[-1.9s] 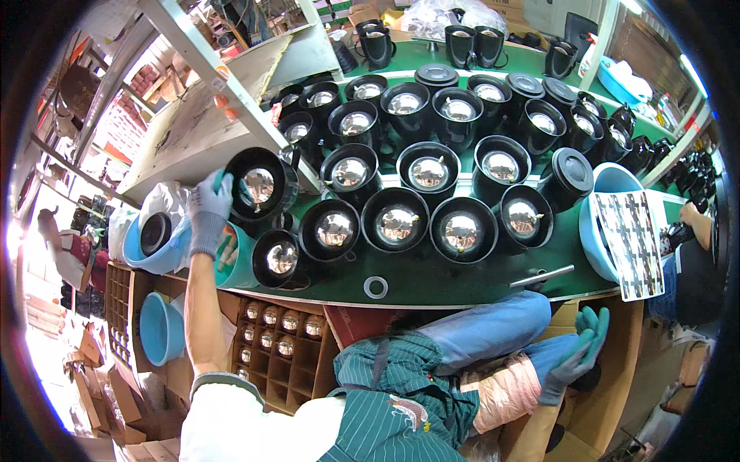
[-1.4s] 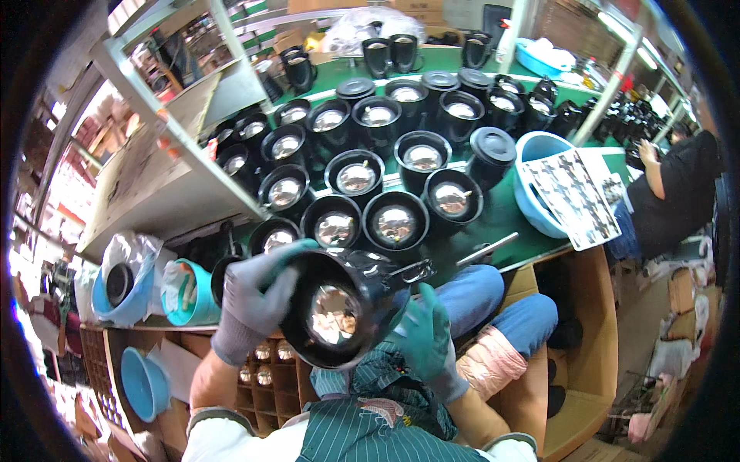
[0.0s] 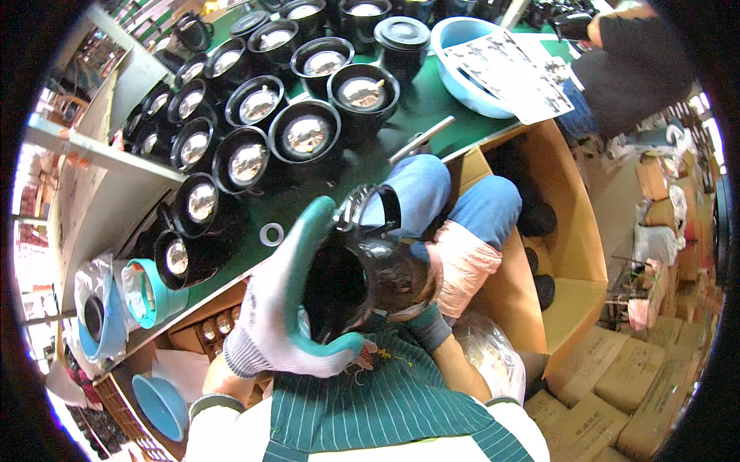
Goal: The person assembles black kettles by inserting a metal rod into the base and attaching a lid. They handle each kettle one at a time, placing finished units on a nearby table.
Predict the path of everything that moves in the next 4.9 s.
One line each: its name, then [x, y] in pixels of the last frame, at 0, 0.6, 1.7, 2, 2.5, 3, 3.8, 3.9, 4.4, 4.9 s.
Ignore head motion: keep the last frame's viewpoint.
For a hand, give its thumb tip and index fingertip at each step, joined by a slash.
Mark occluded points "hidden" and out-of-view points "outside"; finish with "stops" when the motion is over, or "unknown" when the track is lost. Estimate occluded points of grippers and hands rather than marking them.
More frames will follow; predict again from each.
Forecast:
black kettle shell: [358, 277] [145, 382] hidden hidden hidden hidden hidden hidden hidden hidden
silver glass liner: [414, 289] [436, 233] [303, 298] [292, 288] [248, 319] [275, 338] [227, 343] [227, 343] hidden hidden
white gasket ring: hidden [444, 225] [251, 305] [211, 320] hidden hidden hidden [124, 253] hidden hidden
left hand: [347, 342]/[314, 204] [135, 419]/[135, 396] [234, 336]/[217, 311] [196, 321]/[203, 301] [254, 341]/[254, 323] [268, 341]/[283, 333] [127, 274]/[121, 269] [123, 253]/[108, 257] [265, 218]/[284, 226] [366, 202]/[363, 207]
right hand: [384, 301]/[395, 260] [404, 261]/[400, 235] [324, 314]/[318, 292] [308, 287]/[299, 289] [262, 324]/[266, 303] [294, 281]/[288, 285] [301, 281]/[295, 285] [299, 286]/[291, 289] [419, 170]/[393, 165] [443, 22]/[451, 14]

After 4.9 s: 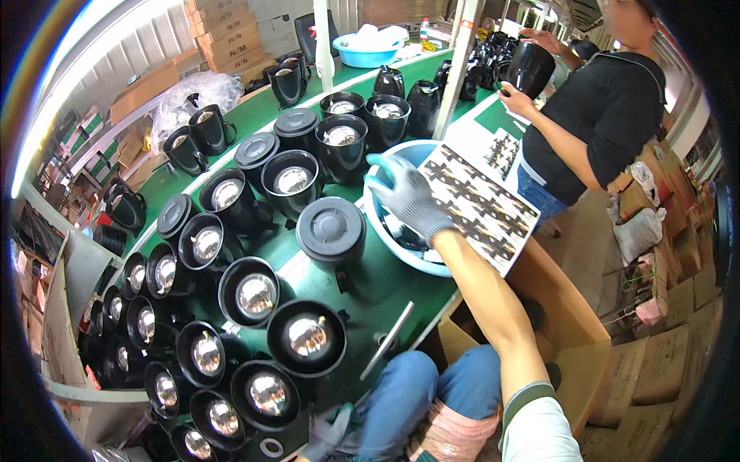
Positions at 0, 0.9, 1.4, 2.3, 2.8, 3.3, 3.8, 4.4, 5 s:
black kettle with liner: [343, 147] [495, 301] [462, 427] [357, 433] [382, 399] [401, 446] outside [398, 461] outside
round black base lid: hidden hidden [564, 368] [505, 342] [540, 385] outside outside outside outside
left hand: [347, 408]/[346, 407] [345, 416]/[314, 367] [390, 427]/[391, 396] [377, 424]/[364, 404] [378, 420]/[371, 392] [358, 433]/[372, 413] [364, 436]/[386, 431] [350, 426]/[373, 422] [363, 454]/[358, 430]
right hand: [369, 182]/[375, 161] [533, 360]/[550, 332] outside/[500, 453] [498, 332]/[502, 338] [513, 427]/[544, 403] outside/[474, 430] outside outside/[477, 445] outside/[479, 437]

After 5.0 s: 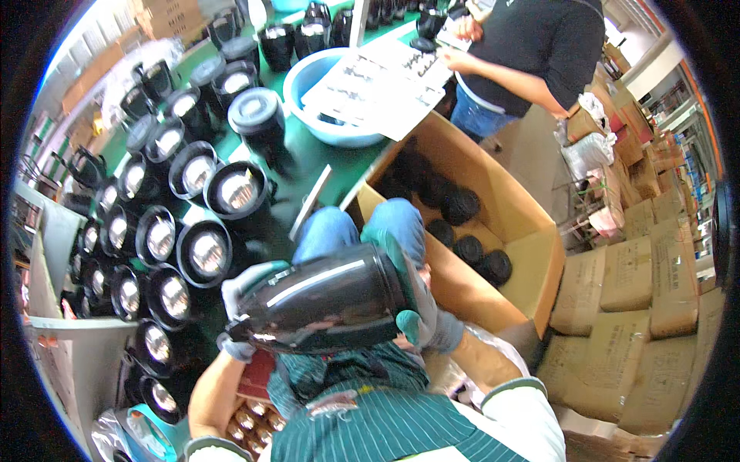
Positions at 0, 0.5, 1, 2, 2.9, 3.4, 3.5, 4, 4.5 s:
black kettle with liner: [321, 300] [300, 304] [407, 289] [346, 305] [351, 294] [428, 303] [433, 304] [400, 272] [375, 279]
round black base lid: [399, 285] hidden hidden [456, 307] [443, 285] hidden hidden hidden [470, 290]
left hand: [286, 290]/[281, 268] [262, 299]/[262, 270] [406, 264]/[407, 235] [295, 279]/[293, 255] [305, 280]/[307, 246] [381, 352]/[388, 257] [382, 354]/[391, 261] [369, 292]/[327, 264] [246, 241]/[286, 230]

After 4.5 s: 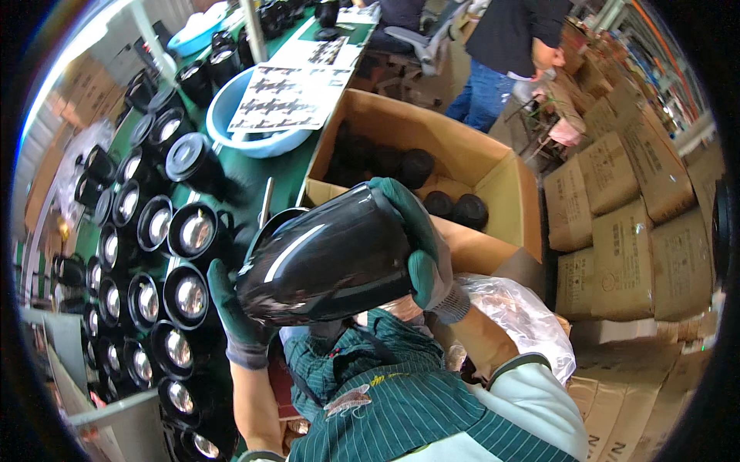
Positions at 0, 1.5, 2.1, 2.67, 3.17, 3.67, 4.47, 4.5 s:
black kettle with liner: [326, 259] [338, 307] [324, 308] [314, 341] [345, 359] [356, 366] [334, 305] [333, 305]
round black base lid: [399, 231] [329, 285] [314, 290] [295, 335] [341, 351] [352, 355] [324, 279] [323, 279]
left hand: [210, 270]/[243, 248] [260, 221]/[247, 213] [269, 214]/[259, 218] [304, 327]/[289, 280] [329, 332]/[327, 300] [349, 332]/[338, 303] [281, 218]/[265, 202] [276, 208]/[258, 195]
right hand: [416, 256]/[388, 192] [358, 227]/[324, 234] [344, 256]/[319, 273] [368, 263]/[322, 251] [350, 353]/[349, 295] [362, 330]/[358, 299] [328, 279]/[323, 250] [327, 278]/[322, 249]

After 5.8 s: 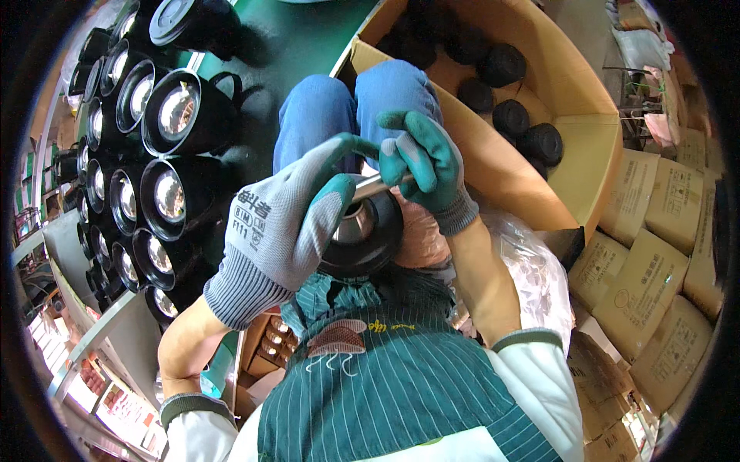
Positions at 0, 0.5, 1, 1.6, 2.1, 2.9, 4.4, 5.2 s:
black kettle with liner: [358, 245] [358, 245] [358, 245] [358, 245] [358, 245] [358, 245] hidden outside
metal T-handle wrench: [368, 188] [347, 219] [348, 202] [331, 240] [311, 190] [339, 178] [276, 59] [276, 59]
left hand: [343, 189]/[342, 143] [351, 134]/[383, 113] [456, 126]/[465, 129] [337, 231]/[304, 228] [353, 251]/[299, 216] [333, 248]/[324, 188] unknown
right hand: [403, 151]/[394, 127] [426, 334]/[402, 314] [312, 327]/[319, 310] [372, 327]/[322, 279] [372, 144]/[332, 130] [385, 188]/[390, 152] [380, 28]/[332, 26] [389, 29]/[358, 40]

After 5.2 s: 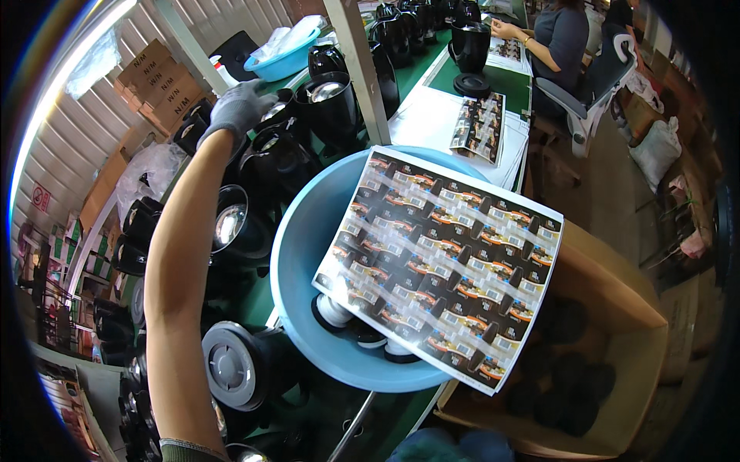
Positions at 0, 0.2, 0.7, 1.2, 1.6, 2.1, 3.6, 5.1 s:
pair of black kettles: [310, 110] [312, 109] [277, 68] outside hidden hidden outside hidden
left hand: [282, 99]/[265, 91] [292, 116]/[292, 105] [301, 92]/[300, 86] [189, 38]/[191, 30] unknown
right hand: [466, 399]/[432, 394] [461, 398]/[430, 394] [448, 436]/[417, 419] outside/[475, 448] outside outside outside [575, 411]/[549, 410]

